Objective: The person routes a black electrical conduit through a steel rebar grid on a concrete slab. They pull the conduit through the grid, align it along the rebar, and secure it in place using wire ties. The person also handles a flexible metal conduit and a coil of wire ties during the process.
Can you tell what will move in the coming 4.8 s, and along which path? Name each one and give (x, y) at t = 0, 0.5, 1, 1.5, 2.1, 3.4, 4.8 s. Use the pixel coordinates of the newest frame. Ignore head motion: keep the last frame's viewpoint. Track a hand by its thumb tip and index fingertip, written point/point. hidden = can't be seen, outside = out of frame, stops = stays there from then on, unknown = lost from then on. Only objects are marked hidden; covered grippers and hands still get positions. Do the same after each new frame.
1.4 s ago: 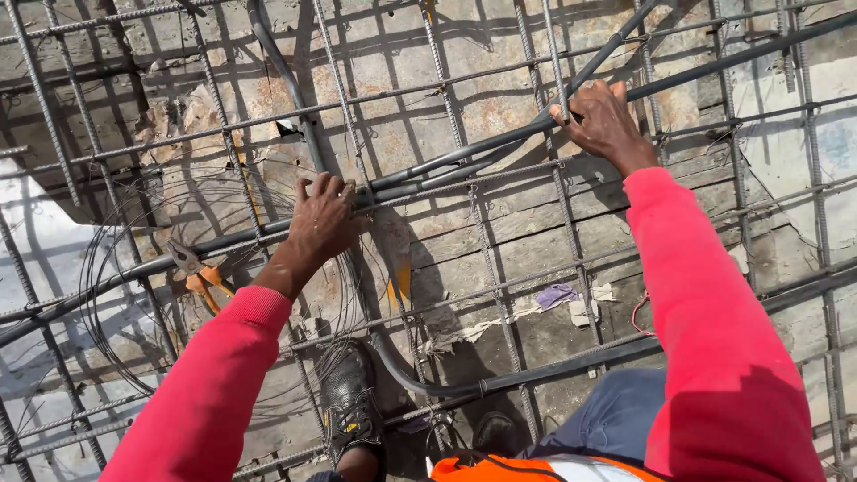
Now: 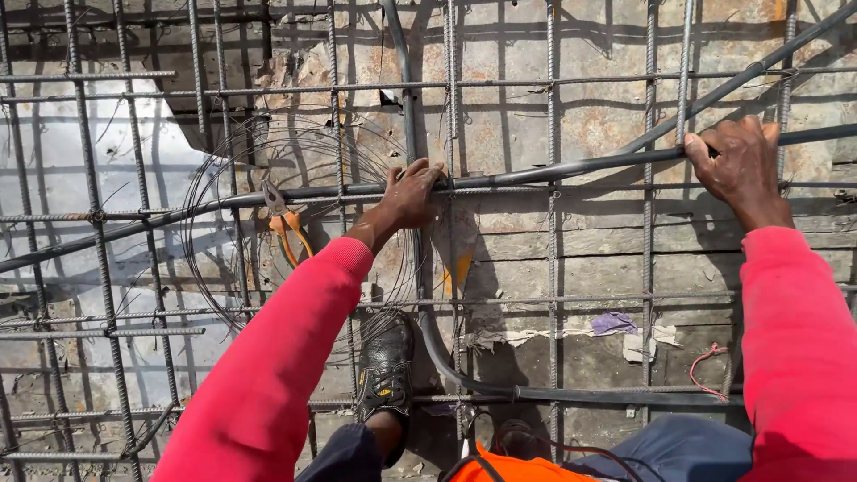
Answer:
straight black conduit pipe: (663, 155) (736, 141) (708, 149) (661, 174) (641, 202) (662, 202) (614, 205)
left hand: (434, 210)/(443, 163) (443, 205)/(463, 182) (434, 220)/(463, 183) (407, 210)/(430, 185) (411, 219)/(420, 198) (434, 224)/(435, 215) (436, 224)/(421, 212)
right hand: (687, 136)/(699, 154) (683, 137)/(696, 151) (661, 146)/(688, 167) (697, 160)/(715, 177) (674, 189)/(689, 200) (611, 205)/(625, 205) (621, 199)/(629, 201)

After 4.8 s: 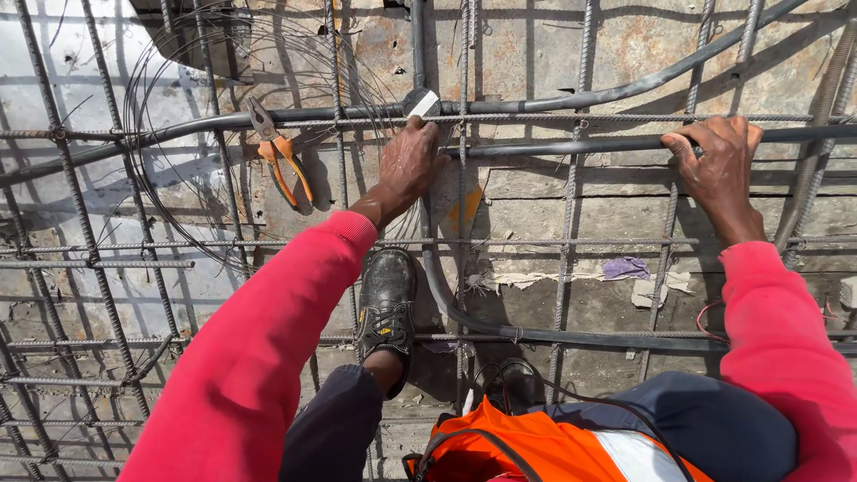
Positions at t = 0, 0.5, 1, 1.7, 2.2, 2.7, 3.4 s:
straight black conduit pipe: (656, 141) (687, 144) (707, 148) (782, 142) (780, 143) (769, 143) (782, 148)
left hand: (449, 160)/(433, 146) (451, 152)/(446, 155) (447, 156)/(460, 154) (448, 171)/(453, 171) (449, 175)/(458, 165) (455, 174)/(462, 163) (550, 119)/(549, 122)
right hand: (663, 134)/(671, 136) (658, 139)/(667, 139) (663, 141)/(681, 140) (651, 153)/(679, 138) (643, 159)/(666, 136) (638, 160)/(660, 135) (703, 167)/(725, 153)

